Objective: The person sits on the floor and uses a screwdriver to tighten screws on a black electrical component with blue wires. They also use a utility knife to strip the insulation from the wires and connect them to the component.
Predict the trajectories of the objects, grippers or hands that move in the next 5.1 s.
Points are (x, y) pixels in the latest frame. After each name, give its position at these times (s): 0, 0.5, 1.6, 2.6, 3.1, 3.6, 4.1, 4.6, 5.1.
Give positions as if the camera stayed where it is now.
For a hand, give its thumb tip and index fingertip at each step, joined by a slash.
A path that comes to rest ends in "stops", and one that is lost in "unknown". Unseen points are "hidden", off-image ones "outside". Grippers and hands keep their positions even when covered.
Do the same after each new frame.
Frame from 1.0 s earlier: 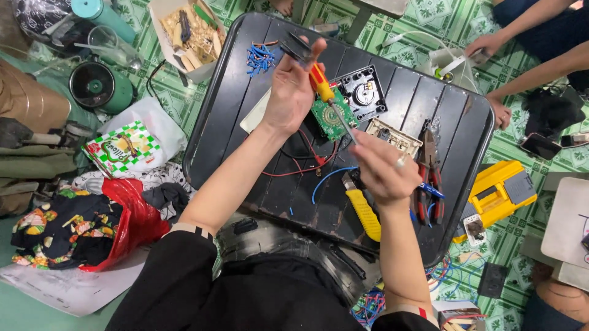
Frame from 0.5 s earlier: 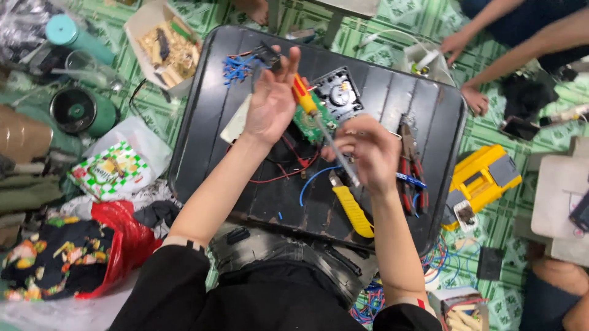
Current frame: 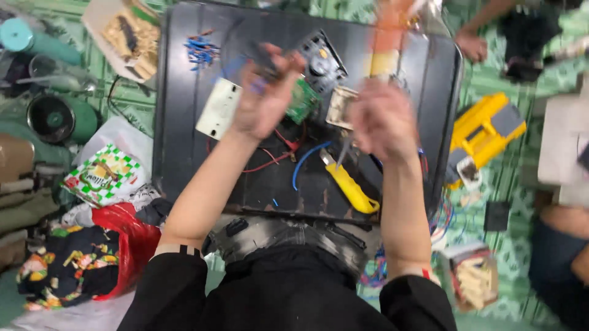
red and yellow screwdriver: (379, 78) (449, 134) (437, 137) (439, 116) (442, 104) (440, 104) (441, 100) (443, 110) (437, 107)
black electrical component with blue wires: (265, 63) (326, 86) (329, 87) (326, 83) (328, 82) (333, 85) (334, 84) (328, 82) (324, 78)
left hand: (255, 68)/(274, 53) (322, 104)/(337, 80) (323, 104)/(337, 92) (324, 101)/(332, 77) (323, 99)/(330, 79) (322, 102)/(328, 80) (322, 100)/(326, 76) (329, 100)/(331, 73) (320, 98)/(325, 89)
right hand: (363, 99)/(367, 113) (423, 126)/(418, 123) (415, 127)/(411, 124) (383, 108)/(389, 92) (383, 102)/(391, 77) (380, 102)/(387, 97) (378, 101)/(387, 95) (373, 98)/(390, 98) (381, 87)/(389, 95)

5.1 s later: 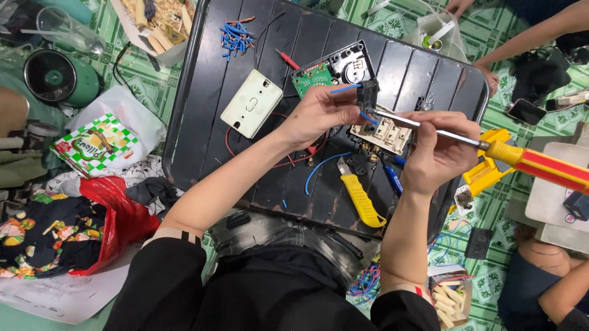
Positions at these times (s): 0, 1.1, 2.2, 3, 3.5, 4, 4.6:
red and yellow screwdriver: (485, 146) (487, 146) (488, 145) (490, 143) (489, 140) (479, 159) (473, 157)
left hand: (360, 114)/(365, 105) (359, 113)/(357, 110) (362, 117)/(366, 106) (360, 115)/(366, 88) (358, 111)/(366, 94) (348, 115)/(355, 93) (353, 115)/(356, 89)
right hand: (429, 115)/(436, 125) (432, 119)/(439, 129) (434, 117)/(443, 127) (432, 114)/(439, 118) (421, 119)/(421, 131) (407, 127)/(409, 137) (409, 124)/(406, 130)

